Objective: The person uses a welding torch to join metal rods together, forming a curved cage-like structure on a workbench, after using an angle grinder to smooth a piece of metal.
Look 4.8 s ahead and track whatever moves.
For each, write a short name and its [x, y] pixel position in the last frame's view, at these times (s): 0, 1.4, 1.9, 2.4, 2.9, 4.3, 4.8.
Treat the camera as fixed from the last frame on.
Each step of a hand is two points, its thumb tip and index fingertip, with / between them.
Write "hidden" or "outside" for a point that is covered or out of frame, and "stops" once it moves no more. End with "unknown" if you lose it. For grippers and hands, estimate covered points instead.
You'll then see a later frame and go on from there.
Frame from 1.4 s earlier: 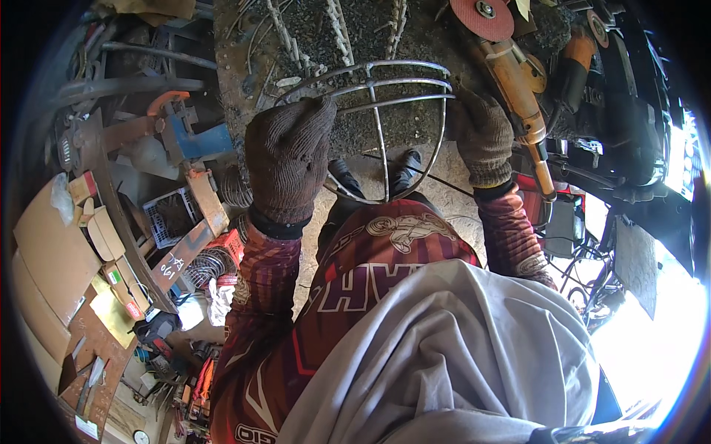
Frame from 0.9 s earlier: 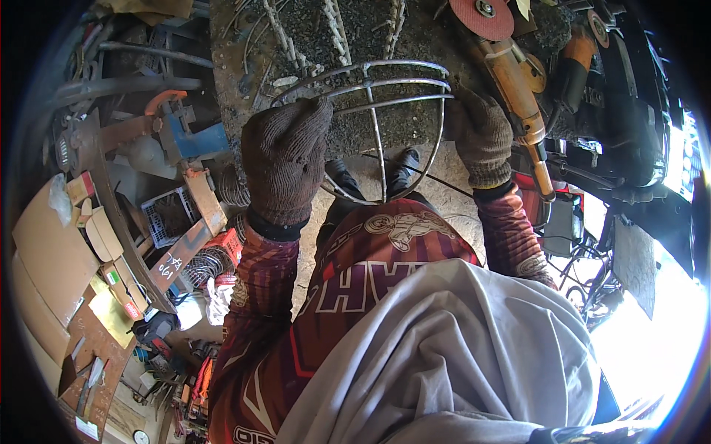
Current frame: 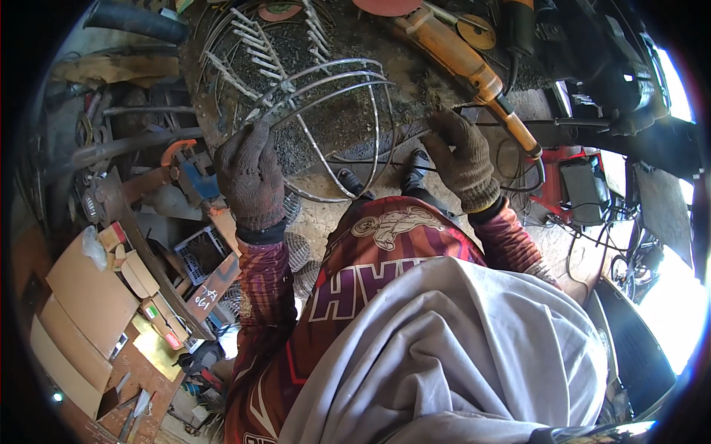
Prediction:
curved wire cage frame: [311, 105] [308, 103] [295, 94] [295, 109] [294, 104] [292, 116] [290, 114]
welding electrode holder with rod: hidden hidden [616, 115] [616, 106] [673, 199] outside outside
left hand: [267, 140]/[262, 123] [266, 132]/[262, 116] [249, 138]/[242, 122] [257, 133]/[250, 121] [261, 130]/[256, 115] [262, 143]/[256, 125] [261, 138]/[256, 125]
right hand: [426, 139]/[435, 116] [544, 156]/[548, 139] [602, 124]/[612, 125] [601, 102]/[601, 97] [655, 176]/[662, 169] [567, 32]/[549, 9] [556, 26]/[537, 8]

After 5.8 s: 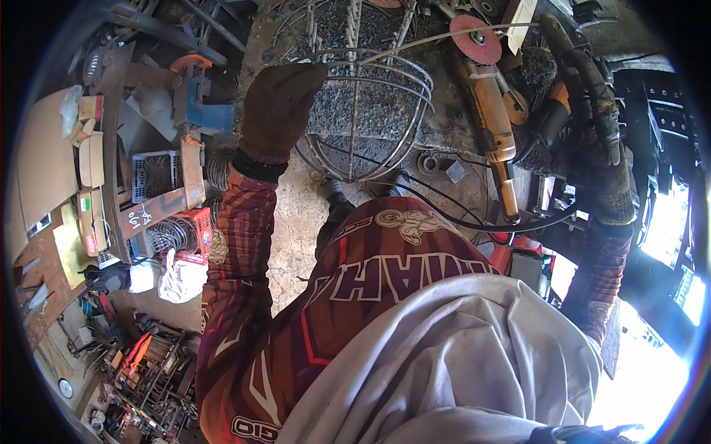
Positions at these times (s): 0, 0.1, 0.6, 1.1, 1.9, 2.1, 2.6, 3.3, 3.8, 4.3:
welding electrode holder with rod: [594, 94] [595, 94] [595, 98] [593, 95] [592, 94] [598, 97] [634, 103] [602, 88] [596, 86] [607, 107]
right hand: [581, 133]/[570, 120] [582, 134]/[571, 122] [579, 136]/[574, 120] [582, 135]/[571, 119] [581, 140]/[574, 120] [579, 140]/[574, 120] [610, 128]/[607, 107] [593, 119]/[589, 101] [591, 116]/[586, 97] [596, 122]/[590, 103]

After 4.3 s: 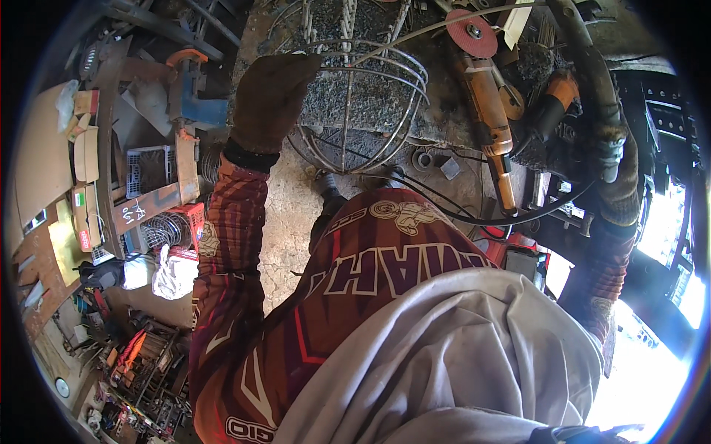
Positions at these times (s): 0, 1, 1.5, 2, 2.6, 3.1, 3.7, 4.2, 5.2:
left hand: [302, 81]/[317, 60] [304, 79]/[317, 60] [302, 80]/[317, 61] [298, 88]/[305, 76] [304, 77]/[314, 62] [305, 80]/[301, 61] [303, 76]/[315, 61] [304, 75]/[317, 57] [300, 79]/[309, 62]
right hand: [591, 115]/[585, 96] [583, 138]/[580, 118] [577, 135]/[574, 114] [579, 136]/[577, 114] [587, 135]/[582, 106] [588, 134]/[579, 106] [581, 134]/[581, 104] [576, 140]/[573, 117] [574, 136]/[576, 108]

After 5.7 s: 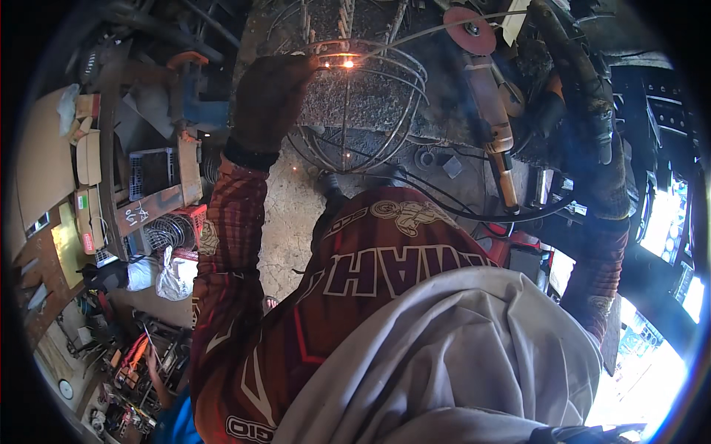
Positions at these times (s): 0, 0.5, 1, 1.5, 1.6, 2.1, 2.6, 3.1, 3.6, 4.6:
left hand: [307, 80]/[317, 61] [290, 92]/[282, 64] [307, 78]/[311, 65] [307, 77]/[313, 64] [308, 78]/[314, 62] [280, 96]/[280, 75] [305, 81]/[308, 68] [307, 78]/[313, 62] [303, 82]/[305, 69] [306, 78]/[311, 66]

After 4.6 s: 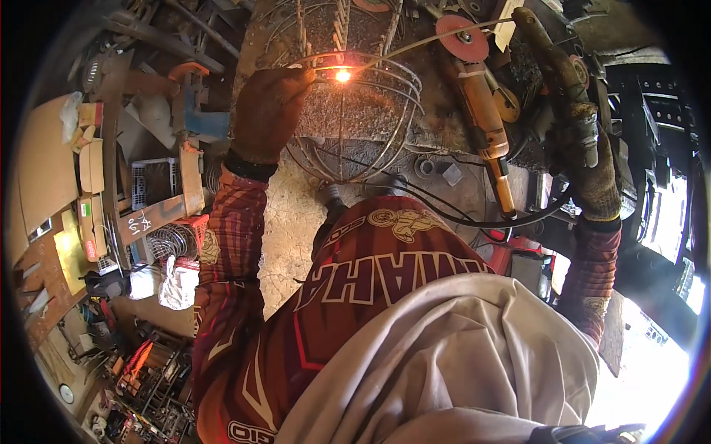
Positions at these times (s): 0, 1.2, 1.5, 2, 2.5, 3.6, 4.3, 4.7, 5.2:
curved wire cage frame: [341, 84] [352, 81] [355, 85] [357, 84] [350, 84] stops
welding electrode holder with rod: [574, 94] [613, 117] [623, 157] [635, 278] [607, 323] [600, 225] hidden hidden hidden
left hand: [306, 92]/[311, 79] [304, 86]/[310, 75] [318, 87]/[322, 73] [319, 87]/[324, 70] [276, 94]/[275, 78] [267, 116]/[262, 102] [259, 136]/[255, 124] [276, 158]/[273, 146] [306, 187]/[293, 192]
right hand: [565, 137]/[564, 118] [571, 140]/[580, 111] [588, 155]/[597, 131] [618, 272]/[622, 255] [599, 312]/[598, 303] [594, 208]/[600, 227] [539, 153]/[557, 145] [511, 124]/[515, 114] [505, 124]/[505, 118]

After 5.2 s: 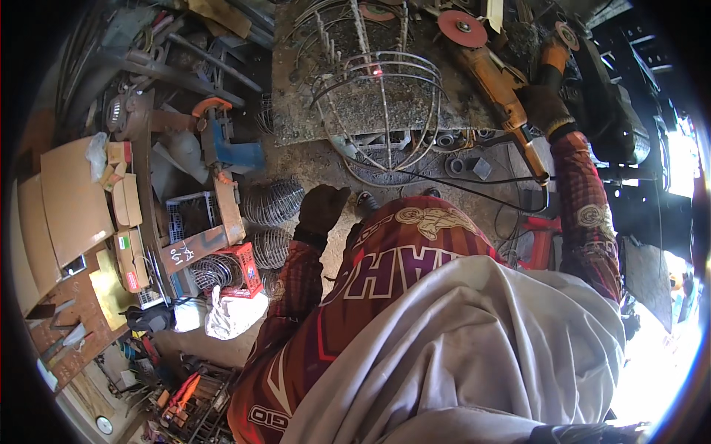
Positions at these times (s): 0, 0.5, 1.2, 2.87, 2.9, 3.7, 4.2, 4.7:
short straight metal rod: hidden [542, 93] [397, 106] [407, 82] [407, 82] [406, 86] [402, 86] [399, 95]
left hand: [347, 192]/[336, 199] [334, 209]/[329, 211] [420, 165]/[425, 160] [399, 124]/[395, 105] [401, 123]/[396, 103] [405, 135]/[396, 102] [399, 134]/[392, 111] [400, 137]/[389, 123]
right hand: [518, 101]/[517, 96] [566, 137]/[562, 125] [409, 201]/[409, 176] [436, 100]/[436, 85] [436, 100]/[436, 85] [439, 107]/[435, 93] [437, 111]/[437, 94] [442, 113]/[442, 95]

